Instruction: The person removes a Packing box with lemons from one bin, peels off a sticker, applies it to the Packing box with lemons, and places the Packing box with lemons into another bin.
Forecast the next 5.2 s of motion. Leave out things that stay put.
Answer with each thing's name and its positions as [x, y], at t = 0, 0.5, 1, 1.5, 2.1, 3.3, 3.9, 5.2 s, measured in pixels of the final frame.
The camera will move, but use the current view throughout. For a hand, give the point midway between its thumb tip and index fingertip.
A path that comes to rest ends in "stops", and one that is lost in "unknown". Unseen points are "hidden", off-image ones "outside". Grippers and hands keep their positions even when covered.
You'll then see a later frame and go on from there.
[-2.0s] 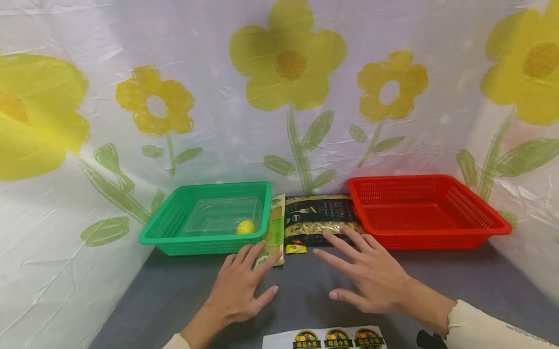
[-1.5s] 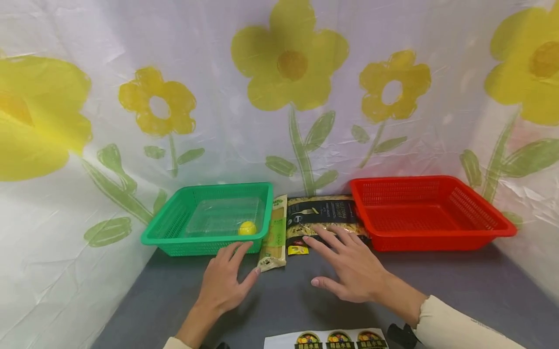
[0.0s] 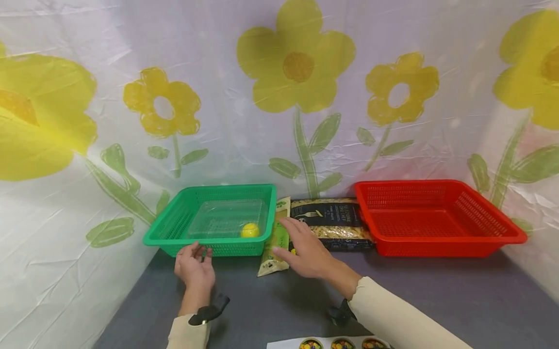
clear plastic box with a lemon: [227, 219] [227, 219] [227, 219] [224, 219] [219, 219] [218, 206] [239, 202] [305, 228]
right hand: [268, 231] [252, 208] [241, 202] [245, 209] [243, 213] [252, 196] [275, 193] [343, 220]

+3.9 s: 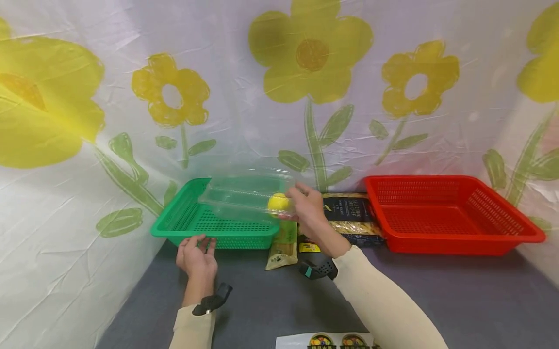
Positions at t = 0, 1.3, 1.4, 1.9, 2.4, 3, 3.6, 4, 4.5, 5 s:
clear plastic box with a lemon: [249, 195] [317, 222] [324, 227] [338, 247] [338, 257] [340, 266] stops
left hand: [193, 235] [193, 236] [193, 236] [193, 237] [194, 236] [195, 236] [196, 235] [231, 241] [252, 258] [280, 300]
right hand: [285, 187] [355, 215] [359, 219] [372, 240] [373, 250] [374, 257] [374, 258] [380, 254] [371, 263] [329, 310]

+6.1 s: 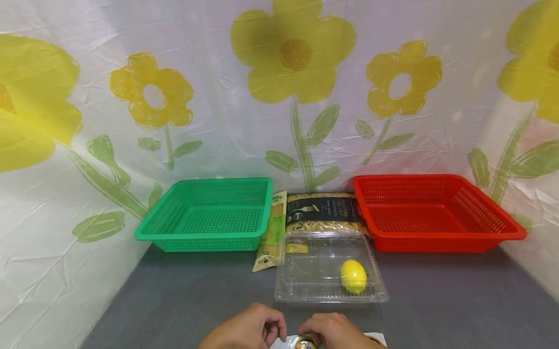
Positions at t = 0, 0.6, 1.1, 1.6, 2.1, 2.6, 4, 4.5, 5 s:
round black and yellow sticker: [305, 343] [308, 343] [307, 346] [306, 346] [309, 347] [319, 340] [330, 261] [329, 253] [327, 252]
left hand: [276, 341] [277, 338] [278, 339] [278, 339] [276, 339] [275, 339] [301, 271] [308, 253] [308, 253]
right hand: [293, 339] [296, 340] [298, 341] [300, 339] [304, 337] [311, 328] [319, 255] [319, 248] [321, 246]

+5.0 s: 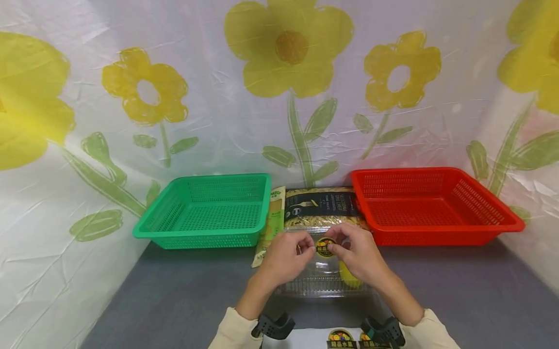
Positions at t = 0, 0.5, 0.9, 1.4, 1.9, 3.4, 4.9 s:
left hand: [307, 248] [306, 250] [306, 249] [306, 249] [306, 251] [275, 245] [276, 247]
right hand: [319, 241] [320, 243] [320, 243] [320, 243] [320, 248] [381, 203] [460, 228]

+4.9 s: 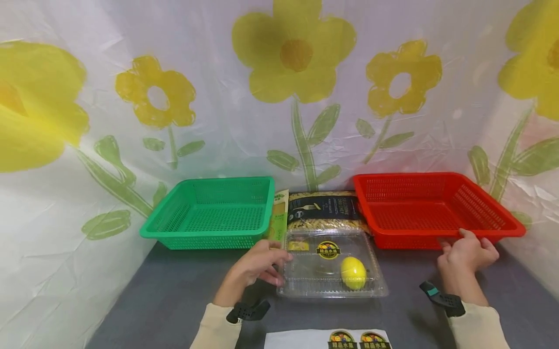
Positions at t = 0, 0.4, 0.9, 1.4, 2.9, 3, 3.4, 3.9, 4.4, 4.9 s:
clear plastic box with a lemon: [331, 264] [330, 263] [325, 250] [335, 216] [419, 197] [419, 199] [416, 204] [413, 205] stops
round black and yellow sticker: [328, 250] [327, 249] [323, 237] [330, 203] [418, 185] [419, 189] [420, 199] [416, 199] [413, 202] [413, 202]
left hand: [279, 249] [278, 248] [273, 235] [284, 205] [375, 192] [376, 193] [380, 195] [373, 197] [365, 201] [349, 205]

